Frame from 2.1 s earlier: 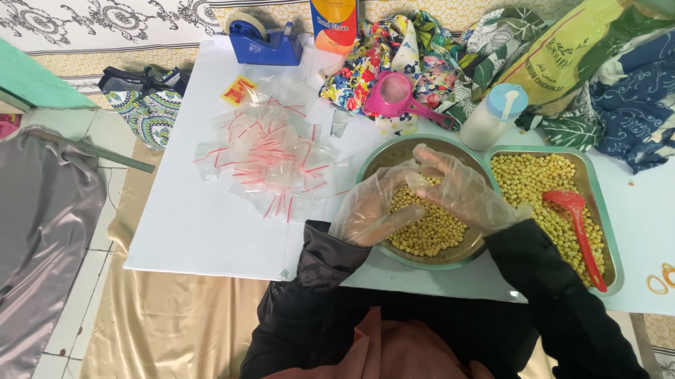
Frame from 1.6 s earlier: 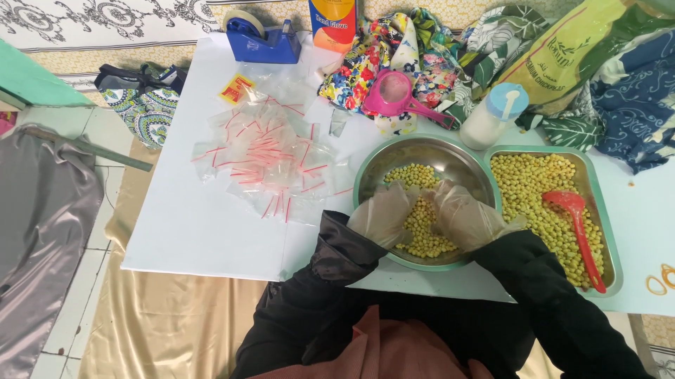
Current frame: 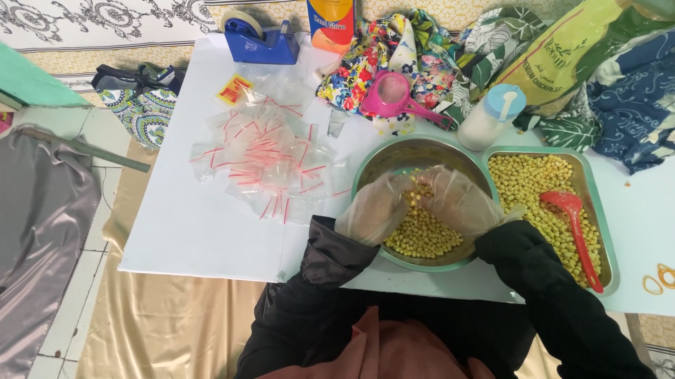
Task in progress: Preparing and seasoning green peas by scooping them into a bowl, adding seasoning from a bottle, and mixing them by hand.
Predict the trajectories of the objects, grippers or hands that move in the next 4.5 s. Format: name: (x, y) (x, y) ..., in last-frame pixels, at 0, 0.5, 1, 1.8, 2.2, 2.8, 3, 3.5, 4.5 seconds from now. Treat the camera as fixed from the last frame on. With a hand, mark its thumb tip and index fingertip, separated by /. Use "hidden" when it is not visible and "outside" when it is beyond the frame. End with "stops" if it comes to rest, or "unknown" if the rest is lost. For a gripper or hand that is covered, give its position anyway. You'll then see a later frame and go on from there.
yellow-green peas: (420, 218) (432, 192) (421, 212) (411, 214) (408, 206) (430, 185) (411, 211) (412, 214) (403, 211)
left hand: (411, 188)/(410, 196) (396, 184)/(401, 164) (399, 186)/(407, 167) (397, 185)/(405, 168) (398, 183)/(403, 166) (394, 178)/(397, 160) stops
right hand: (410, 199)/(415, 187) (378, 234)/(384, 208) (450, 242)/(425, 198) (418, 221)/(425, 202) (393, 227)/(390, 208) (391, 232)/(395, 224) (417, 239)/(416, 211) (417, 213)/(408, 193) (397, 245)/(405, 222)

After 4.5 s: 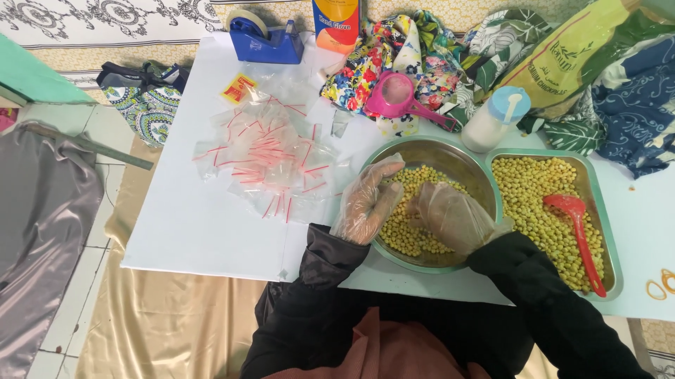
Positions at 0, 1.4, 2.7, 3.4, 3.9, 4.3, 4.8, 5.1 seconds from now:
yellow-green peas: (407, 213) (426, 216) (424, 221) (424, 216) (426, 222) (419, 214) (424, 210) (424, 220)
left hand: (399, 182)/(402, 164) (429, 203)/(420, 183) (414, 218)/(444, 191) (402, 251)/(399, 217) (430, 216)/(419, 201) (410, 212)/(401, 211) (405, 249)/(409, 228) (408, 251)/(417, 227)
right hand: (401, 247)/(408, 223) (425, 214)/(432, 192) (438, 210)/(422, 195) (428, 243)/(431, 220) (429, 212)/(430, 201) (449, 201)/(439, 190) (422, 271)/(434, 243) (446, 264)/(444, 246)

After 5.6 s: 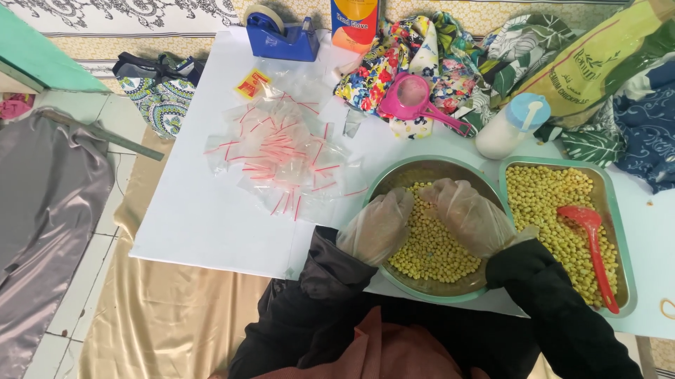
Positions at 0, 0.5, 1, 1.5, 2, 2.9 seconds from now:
yellow-green peas: (428, 238) (431, 234) (433, 241) (422, 237) (438, 210) (434, 237)
left hand: (405, 216)/(405, 207) (407, 262)/(402, 242) (424, 221)/(408, 212) (418, 215)/(411, 221) (395, 195)/(398, 176) (412, 226)/(403, 227)
right hand: (432, 218)/(437, 199) (451, 269)/(452, 232) (414, 218)/(422, 188) (424, 238)/(436, 210) (378, 266)/(375, 222) (432, 229)/(437, 194)

